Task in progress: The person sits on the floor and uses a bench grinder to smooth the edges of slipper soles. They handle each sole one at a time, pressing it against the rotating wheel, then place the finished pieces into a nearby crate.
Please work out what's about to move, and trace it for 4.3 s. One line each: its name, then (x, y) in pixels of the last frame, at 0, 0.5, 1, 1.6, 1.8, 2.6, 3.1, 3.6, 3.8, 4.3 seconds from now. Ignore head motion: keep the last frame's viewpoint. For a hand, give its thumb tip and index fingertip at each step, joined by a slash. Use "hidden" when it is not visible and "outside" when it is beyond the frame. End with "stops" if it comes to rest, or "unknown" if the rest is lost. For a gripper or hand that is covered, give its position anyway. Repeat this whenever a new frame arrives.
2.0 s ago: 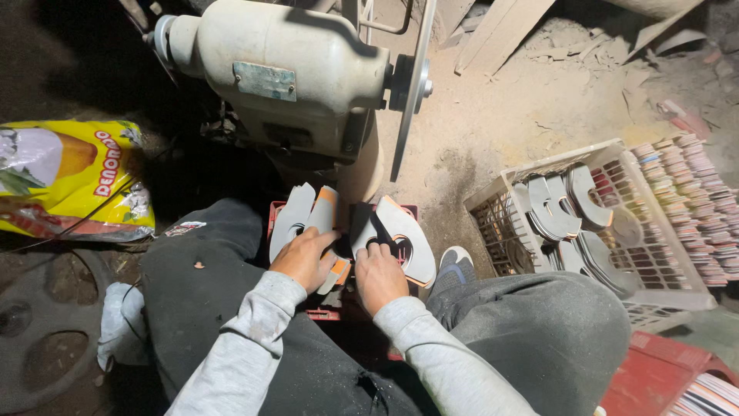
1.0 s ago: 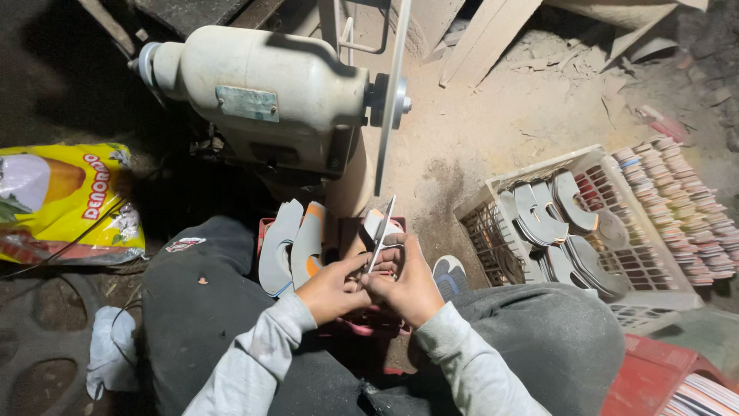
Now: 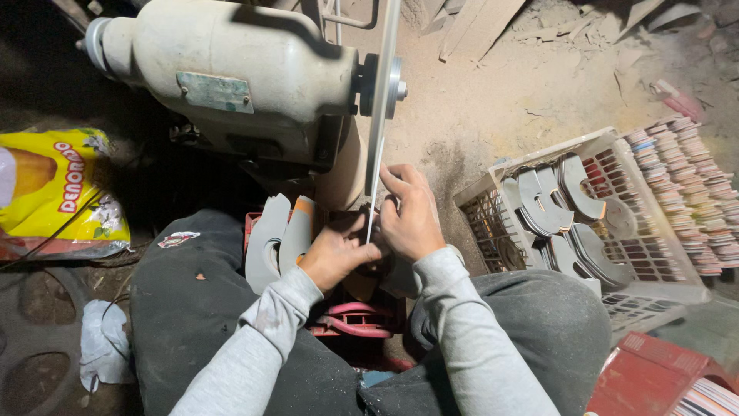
pale grey U-shaped sole piece: (374, 196) (376, 186) (375, 188) (376, 182) (375, 177) (386, 202) (374, 185) (385, 217) (375, 199) (396, 231)
left hand: (380, 254)/(380, 227) (379, 241)/(378, 228) (373, 247)/(375, 226) (377, 231)/(379, 220) (376, 222)/(372, 220) (378, 265)/(367, 229) (374, 239)/(372, 226) (367, 271)/(363, 235) (377, 258)/(379, 223) (394, 310)/(390, 273)
right hand: (394, 199)/(382, 168) (394, 189)/(379, 158) (390, 193)/(376, 160) (392, 183)/(383, 152) (392, 179)/(380, 143) (410, 208)/(394, 192) (384, 188)/(373, 155) (410, 229)/(388, 211) (389, 206)/(374, 169) (405, 271)/(401, 227)

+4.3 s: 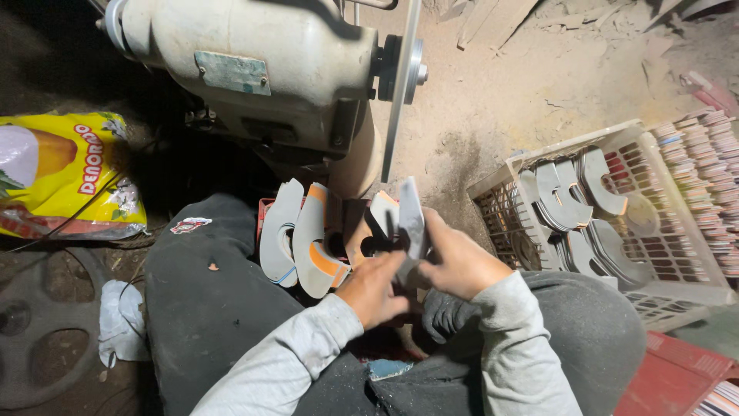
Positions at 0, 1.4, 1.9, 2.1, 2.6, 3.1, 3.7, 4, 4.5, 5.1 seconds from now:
pale grey U-shaped sole piece: (411, 222) (388, 191) (389, 184) (387, 191) (394, 191) (383, 205) (391, 190) (382, 203) (414, 217) (391, 173)
left hand: (407, 301)/(404, 264) (392, 235)/(396, 218) (391, 217)/(394, 203) (392, 222)/(395, 214) (397, 243)/(398, 217) (389, 250)/(391, 231) (391, 243)/(388, 215) (386, 248)/(393, 223) (379, 246)/(362, 229) (396, 215)/(400, 206)
right hand: (419, 262)/(416, 218) (414, 192)/(396, 162) (409, 172)/(396, 142) (410, 181)/(393, 149) (418, 190)/(402, 175) (407, 200)/(392, 183) (422, 193)/(404, 182) (417, 199)/(396, 180) (428, 225)/(431, 223) (411, 179)/(399, 147)

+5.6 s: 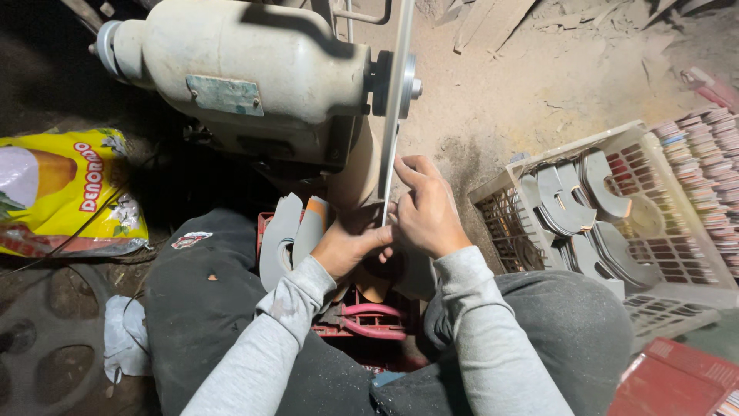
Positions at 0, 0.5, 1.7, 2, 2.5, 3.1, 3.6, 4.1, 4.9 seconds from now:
pale grey U-shaped sole piece: (388, 191) (398, 226) (422, 251) (394, 250) (402, 271) stops
orange U-shaped sole piece: (372, 283) (372, 283) (372, 283) (372, 283) (372, 283) (324, 284) (382, 315) (390, 195) (392, 216)
left hand: (393, 231)/(398, 216) (399, 276)/(397, 237) (421, 331)/(409, 280) (394, 301)/(383, 271) (339, 255)/(330, 250) (333, 269)/(328, 262) (383, 302)/(403, 288) (392, 236)/(399, 218) (397, 258)/(398, 222)
right hand: (411, 195)/(395, 158) (427, 223)/(408, 205) (439, 234)/(445, 224) (413, 236)/(415, 227) (362, 295)/(356, 272) (352, 301)/(359, 270) (431, 266)/(432, 253) (402, 188)/(397, 163) (416, 210)/(404, 188)

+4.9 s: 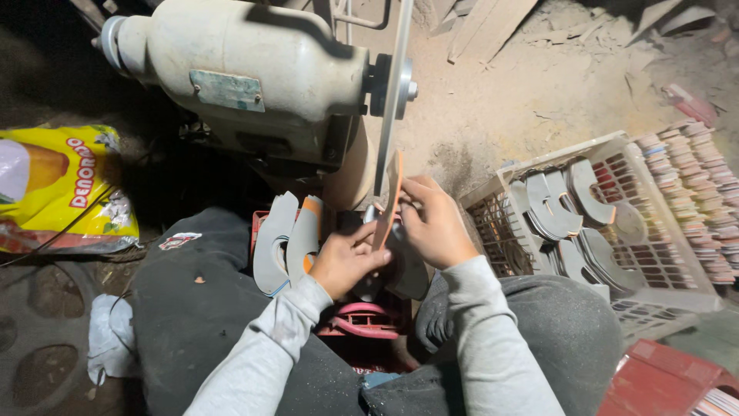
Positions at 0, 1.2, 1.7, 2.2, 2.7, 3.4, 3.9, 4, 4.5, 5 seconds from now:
orange U-shaped sole piece: (390, 202) (387, 175) (398, 234) (406, 222) (385, 183) (404, 247) (398, 223) (393, 201) (383, 187) (391, 205)
left hand: (390, 255)/(392, 220) (383, 224)/(379, 218) (390, 291)/(374, 263) (404, 282)/(386, 261) (387, 230)/(394, 213) (419, 336)/(394, 307) (395, 281)/(380, 233) (401, 262)/(393, 222) (395, 227)/(394, 211) (403, 263)/(390, 231)
right hand: (410, 207)/(399, 187) (402, 187)/(393, 141) (425, 250)/(405, 227) (419, 232)/(422, 203) (403, 193)/(390, 157) (420, 265)/(410, 230) (442, 184)/(421, 184) (421, 186)/(406, 176) (408, 186)/(387, 154) (415, 204)/(397, 195)

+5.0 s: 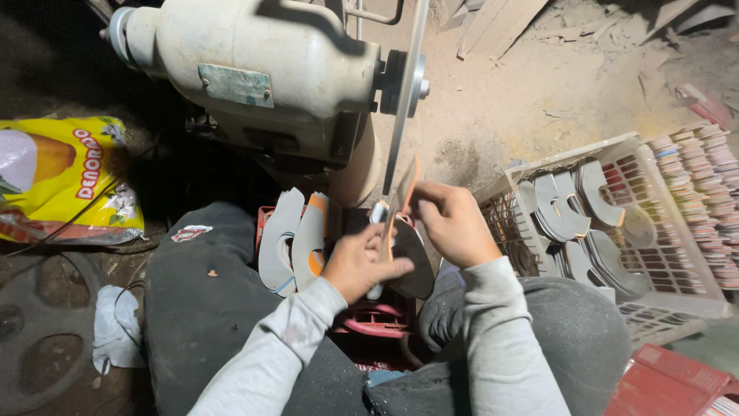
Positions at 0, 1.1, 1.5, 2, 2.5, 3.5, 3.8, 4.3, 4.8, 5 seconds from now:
orange U-shaped sole piece: (400, 206) (385, 207) (383, 217) (385, 215) (399, 231) (389, 196) (387, 211) (393, 201) (386, 216) (397, 227)
left hand: (410, 265)/(398, 232) (401, 228)/(400, 215) (397, 248)/(399, 221) (398, 241)/(402, 214) (382, 276)/(367, 231) (394, 226)/(394, 219) (392, 255)/(395, 230) (395, 236)/(395, 212) (390, 261)/(395, 233) (376, 280)/(377, 245)
right hand: (424, 206)/(406, 195) (410, 178)/(397, 164) (407, 200)/(393, 185) (412, 190)/(396, 173) (446, 217)/(425, 196) (414, 180)/(398, 142) (414, 205)/(397, 170) (419, 191)/(402, 164) (408, 211)/(392, 182) (428, 237)/(404, 225)

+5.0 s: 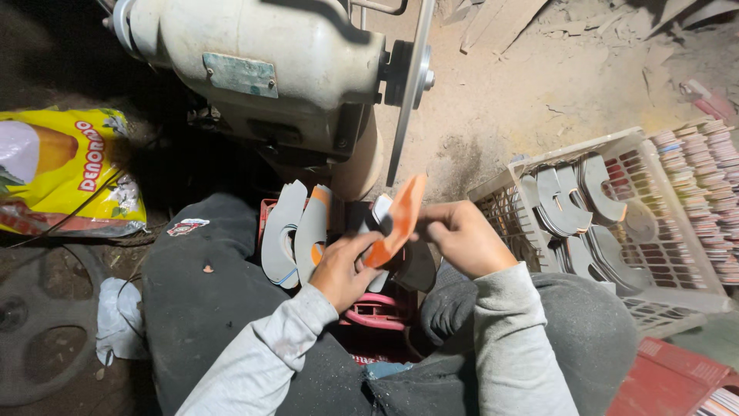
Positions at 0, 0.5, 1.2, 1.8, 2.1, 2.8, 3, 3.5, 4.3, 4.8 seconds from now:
orange U-shaped sole piece: (400, 220) (395, 183) (414, 249) (398, 181) (395, 193) (393, 198) (391, 214) (394, 200) (400, 247) (415, 232)
left hand: (379, 272)/(379, 237) (398, 235)/(400, 219) (404, 296)/(390, 240) (400, 204)/(404, 201) (398, 218)/(407, 210) (398, 213)/(408, 209) (397, 240)/(406, 233) (401, 223)/(406, 210) (388, 272)/(395, 223) (364, 245)/(349, 216)
right hand: (431, 229)/(407, 217) (412, 189)/(402, 154) (440, 251)/(440, 231) (419, 176)/(405, 142) (416, 188)/(402, 158) (413, 181)/(400, 155) (412, 204)/(397, 182) (419, 188)/(403, 164) (425, 239)/(418, 230) (435, 238)/(439, 234)

